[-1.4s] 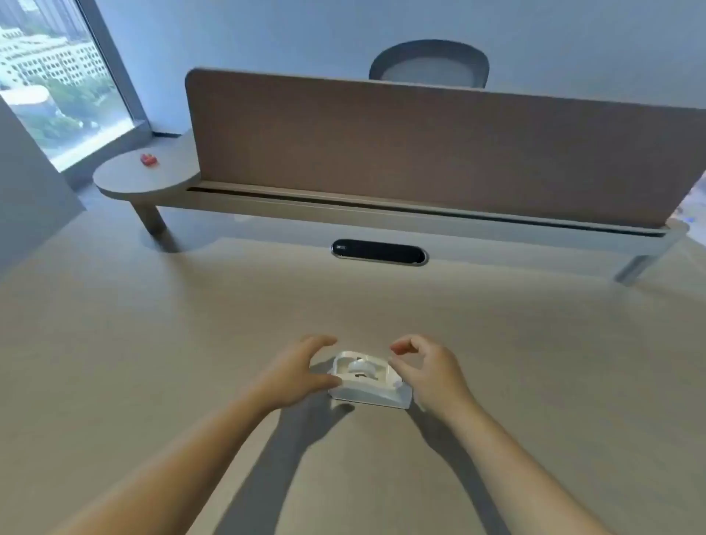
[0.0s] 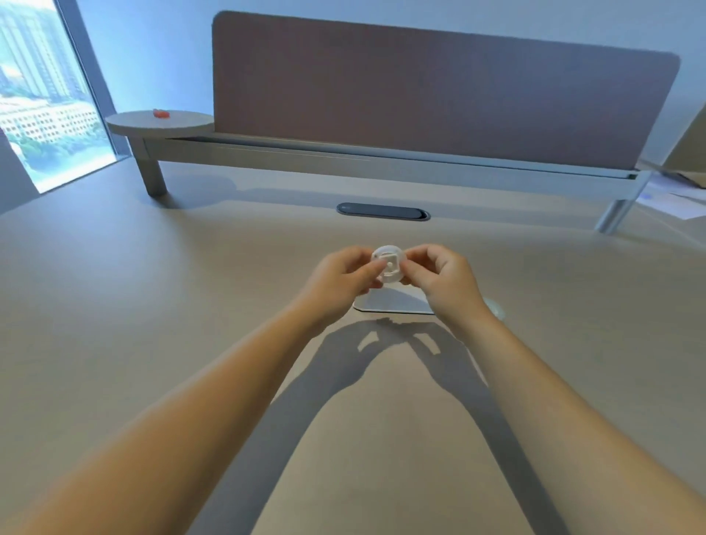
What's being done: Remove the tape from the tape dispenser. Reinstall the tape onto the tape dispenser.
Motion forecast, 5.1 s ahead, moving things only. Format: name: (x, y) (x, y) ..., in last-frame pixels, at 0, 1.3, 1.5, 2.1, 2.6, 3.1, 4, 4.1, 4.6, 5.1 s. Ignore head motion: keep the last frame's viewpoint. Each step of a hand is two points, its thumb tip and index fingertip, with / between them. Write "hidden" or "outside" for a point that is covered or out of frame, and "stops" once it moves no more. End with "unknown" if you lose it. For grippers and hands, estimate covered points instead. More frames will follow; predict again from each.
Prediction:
thin white tape roll: (387, 263) (449, 350) stops
full translucent tape roll: (494, 310) (485, 311) (483, 311) (464, 298) (417, 298) (412, 296) (418, 302) (418, 302) (420, 300) (416, 292)
small white plastic spindle: (389, 266) (440, 314) (451, 311) (430, 308) (413, 299) (412, 299) (417, 304) (416, 304) (420, 302) (413, 302)
left hand: (387, 258)/(392, 260) (440, 307)/(440, 311) (450, 304)/(453, 308) (428, 300)/(429, 292) (398, 278)/(417, 289) (404, 289)/(418, 289) (412, 299)/(423, 290) (411, 299)/(420, 291) (409, 299)/(417, 290) (414, 292)/(423, 276)
right hand: (395, 254)/(393, 259) (474, 309)/(478, 304) (469, 312)/(487, 311) (447, 309)/(469, 284) (394, 307)/(421, 275) (397, 302)/(416, 273) (409, 296)/(408, 298) (408, 297)/(407, 297) (414, 299)/(413, 294) (412, 297)/(413, 274)

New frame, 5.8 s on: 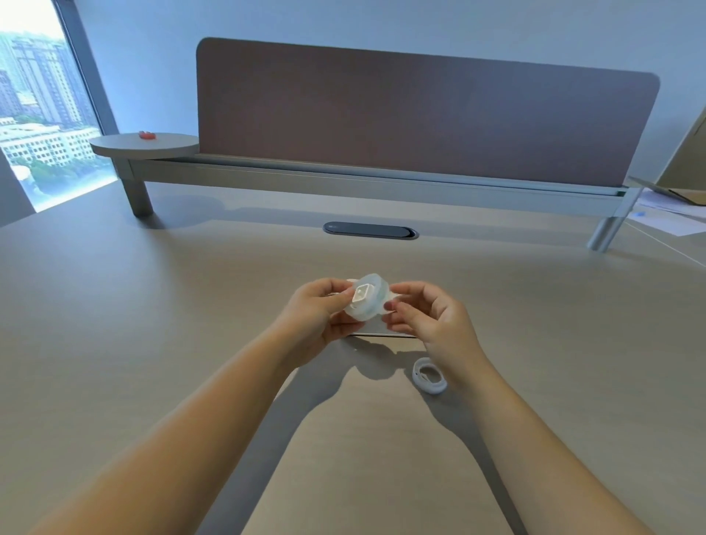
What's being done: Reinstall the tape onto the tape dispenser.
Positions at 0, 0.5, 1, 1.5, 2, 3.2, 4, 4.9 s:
full translucent tape roll: (367, 297) (383, 284) (363, 285) (366, 288) stops
small white plastic spindle: (362, 293) (383, 290) (363, 291) stops
left hand: (359, 287)/(366, 291) (335, 267)/(351, 281) (347, 265)/(354, 270) (358, 272)/(360, 283) (352, 281)/(359, 283) (368, 285)/(367, 275) (372, 291)/(364, 276) (365, 295)/(364, 274)
right hand: (393, 297)/(388, 286) (393, 281)/(389, 272) (370, 279)/(366, 274) (375, 290)/(373, 279) (381, 281)/(374, 280) (380, 269)/(378, 276) (438, 271)/(415, 269) (435, 310)/(415, 307)

